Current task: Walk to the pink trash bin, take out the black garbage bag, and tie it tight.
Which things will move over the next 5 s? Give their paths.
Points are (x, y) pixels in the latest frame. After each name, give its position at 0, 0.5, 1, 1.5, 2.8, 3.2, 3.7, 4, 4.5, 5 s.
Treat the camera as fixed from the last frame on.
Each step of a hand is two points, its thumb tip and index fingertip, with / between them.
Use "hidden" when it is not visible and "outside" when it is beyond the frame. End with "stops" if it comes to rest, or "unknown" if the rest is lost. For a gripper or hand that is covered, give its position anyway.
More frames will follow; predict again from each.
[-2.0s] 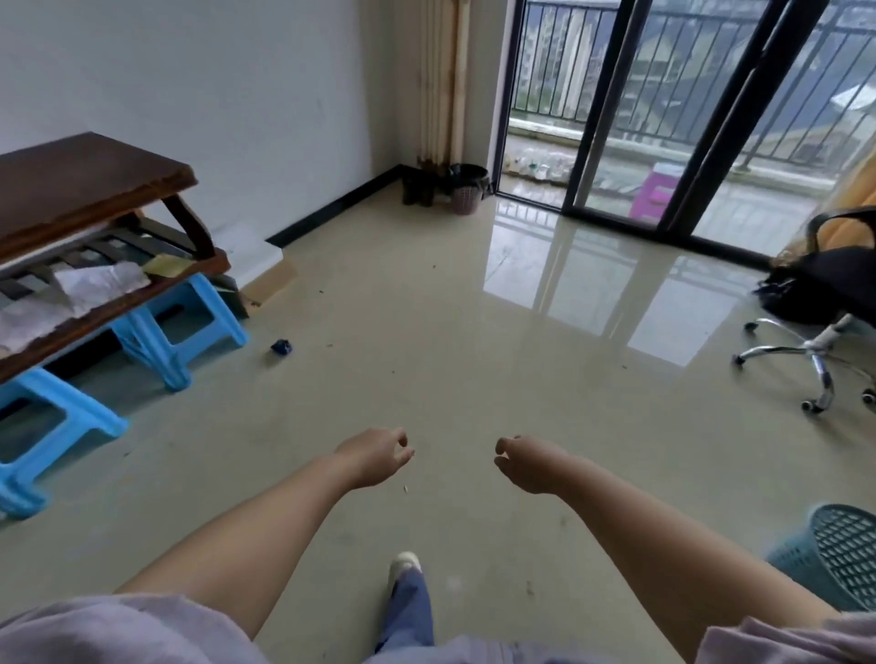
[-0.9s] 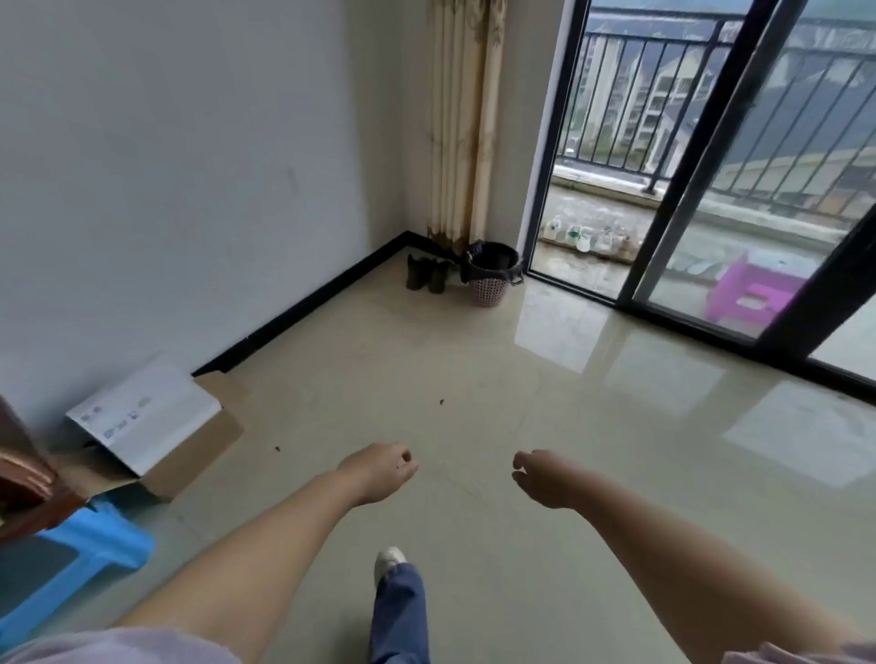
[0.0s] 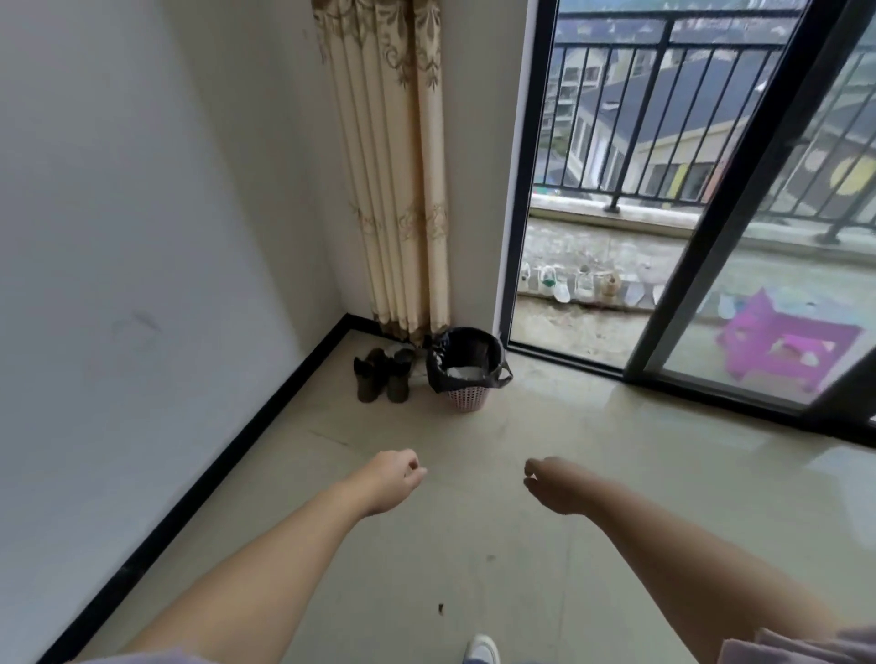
black garbage bag: (465, 360) (465, 360) (465, 360) (465, 360) (495, 375) (495, 373) (495, 367) (489, 372) (495, 373) (501, 376)
pink perforated trash bin: (467, 379) (467, 379) (467, 379) (465, 366) (482, 367) stops
left hand: (423, 467)/(414, 475) (436, 341)/(431, 350) (445, 351)/(442, 356) (437, 362)/(430, 362) (464, 380)/(468, 392) (461, 377)/(466, 379) (458, 351)/(452, 341) (488, 358)/(495, 350) (479, 354)/(480, 355) (486, 351)/(495, 350)
right hand: (525, 474)/(532, 469) (500, 352)/(506, 360) (482, 363)/(483, 372) (492, 370)/(495, 370) (522, 394)/(522, 397) (527, 381)/(525, 386) (542, 373)/(539, 364) (495, 364)/(492, 353) (500, 368)/(492, 368) (517, 371)/(515, 372)

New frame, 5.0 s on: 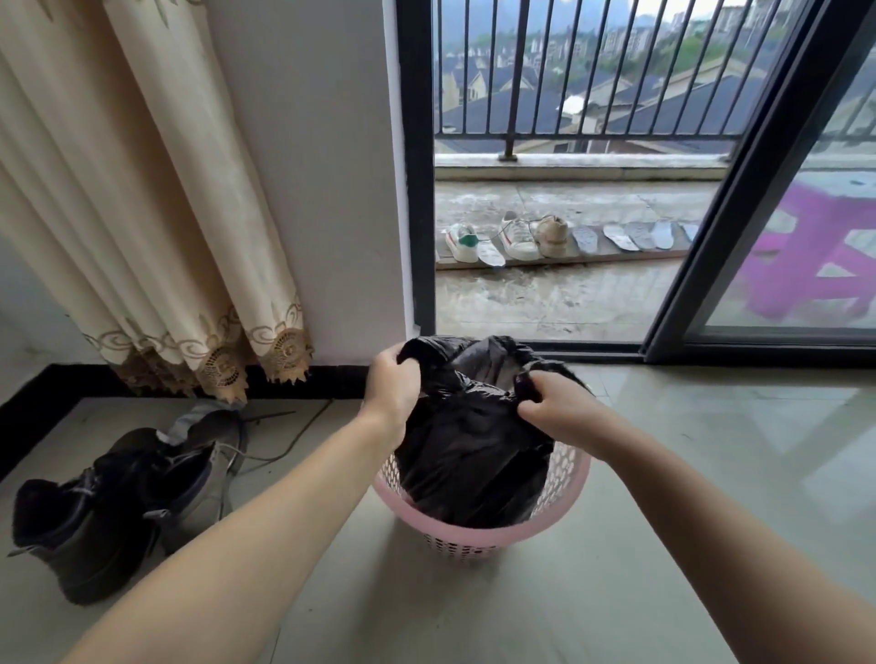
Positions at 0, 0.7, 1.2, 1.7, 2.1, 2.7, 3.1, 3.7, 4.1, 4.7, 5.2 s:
black garbage bag: (476, 431) (468, 445) (474, 437) (475, 452) (455, 420) (477, 296) (520, 424) (496, 492) (490, 481) (474, 485) (497, 542)
pink perforated trash bin: (478, 459) (478, 459) (478, 459) (478, 459) (455, 462) (357, 417) (331, 407) (324, 410) stops
left hand: (414, 366)/(439, 357) (438, 343)/(438, 369) (402, 401)/(424, 388) (432, 392)/(461, 380) (376, 443)/(381, 440) (301, 442)/(294, 446) (291, 440)/(275, 438) (370, 345)/(362, 325) (441, 343)/(452, 349) (437, 281)/(437, 274) (478, 358)/(513, 334)
right hand: (523, 402)/(519, 408) (490, 425)/(443, 414) (528, 412)/(517, 379) (498, 405)/(491, 420) (495, 342)/(482, 334) (583, 240)/(613, 208) (548, 306)/(534, 304) (500, 410)/(494, 404) (508, 379)/(511, 383) (553, 292)/(546, 265) (496, 352)/(471, 382)

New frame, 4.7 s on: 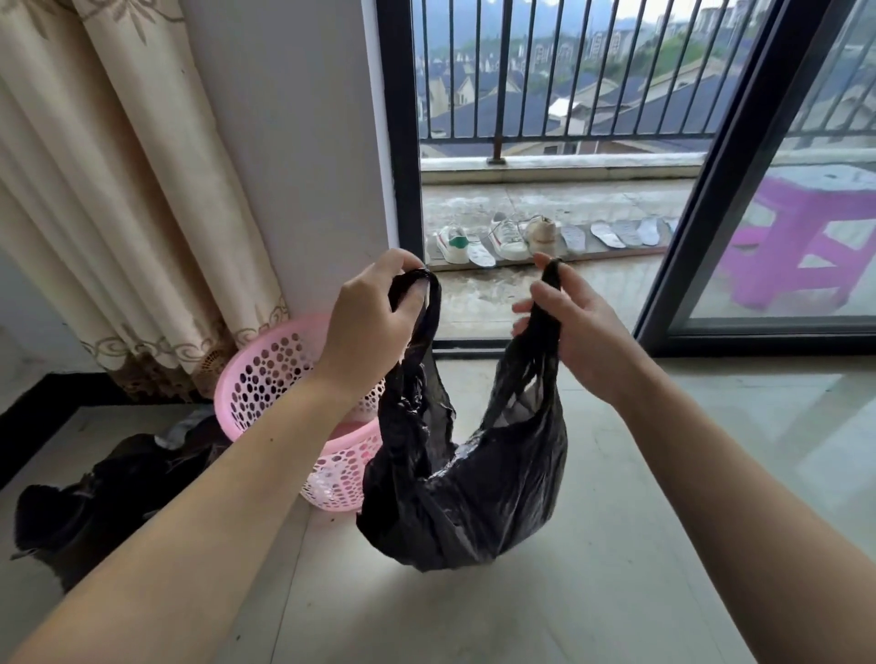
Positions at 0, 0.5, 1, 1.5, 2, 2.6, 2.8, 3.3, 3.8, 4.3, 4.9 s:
black garbage bag: (463, 472) (485, 524) (481, 523) (479, 522) (479, 528) (471, 510) (472, 507) (483, 498) (476, 525) (465, 548) (483, 550)
left hand: (420, 277)/(420, 271) (462, 349)/(494, 325) (476, 349)/(457, 342) (463, 409)/(471, 406) (473, 406)/(487, 409) (424, 385)/(417, 384) (430, 382)/(414, 386) (342, 392)/(305, 419) (308, 407)/(274, 430) (454, 427)/(453, 421) (478, 446)/(482, 463)
right hand: (529, 284)/(523, 260) (479, 343)/(457, 373) (482, 355)/(468, 379) (467, 382)/(474, 413) (473, 402)/(467, 414) (519, 374)/(517, 384) (547, 362)/(576, 379) (617, 425)/(636, 428) (648, 446)/(665, 451) (452, 426)/(452, 448) (494, 445)/(510, 458)

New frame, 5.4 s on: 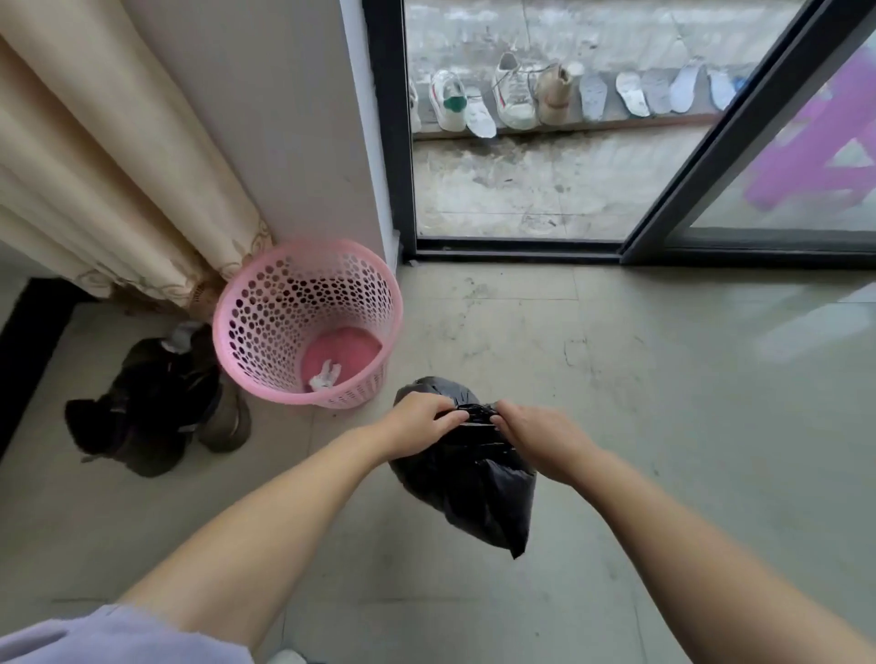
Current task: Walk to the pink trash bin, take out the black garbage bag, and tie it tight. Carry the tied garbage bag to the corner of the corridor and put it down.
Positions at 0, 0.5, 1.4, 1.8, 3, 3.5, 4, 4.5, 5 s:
black garbage bag: (468, 468) (481, 548) hidden hidden hidden hidden hidden hidden hidden
left hand: (465, 409)/(444, 428) (514, 362)/(459, 421) unknown
right hand: (493, 412)/(503, 413) (587, 357)/(631, 385) unknown

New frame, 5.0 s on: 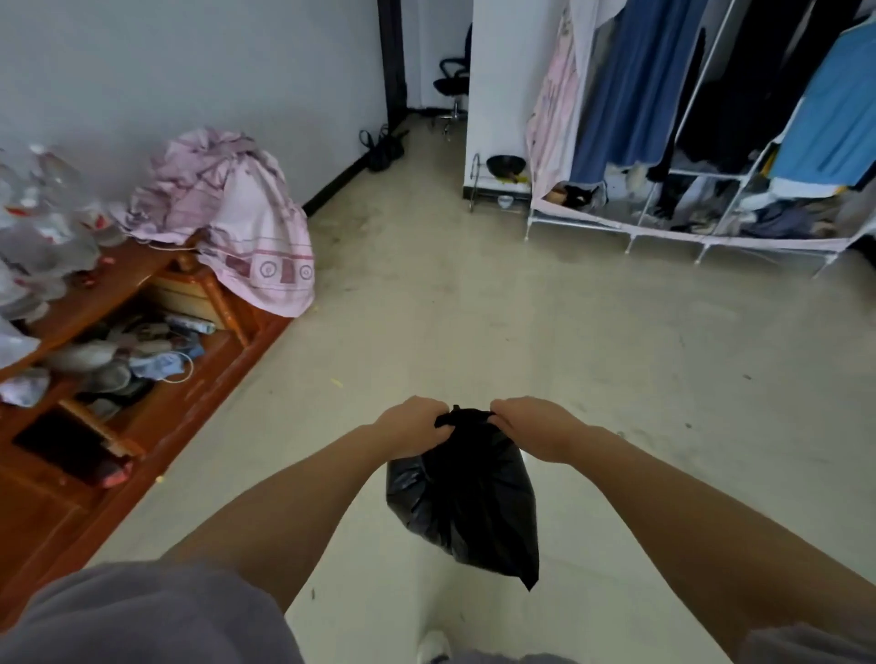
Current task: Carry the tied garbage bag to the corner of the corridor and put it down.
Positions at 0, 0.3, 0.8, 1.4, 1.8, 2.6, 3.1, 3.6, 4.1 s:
black garbage bag: (467, 493) (472, 349) (470, 224) (422, 144) (423, 118) (400, 88) (399, 78) (382, 83) (366, 129)
left hand: (449, 423)/(437, 428) (466, 305)/(457, 310) (455, 203)/(447, 205) (418, 125)/(413, 132) (413, 98)/(409, 105) (395, 75)/(394, 81) (387, 72)/(386, 77) (367, 77)/(368, 82) (340, 93)/(337, 102)
right hand: (492, 411)/(505, 421) (496, 294)/(506, 302) (473, 192)/(480, 199) (430, 119)/(435, 127) (422, 97)/(426, 103) (403, 72)/(406, 76) (393, 63)/(396, 67) (378, 80)/(381, 79) (365, 126)/(366, 128)

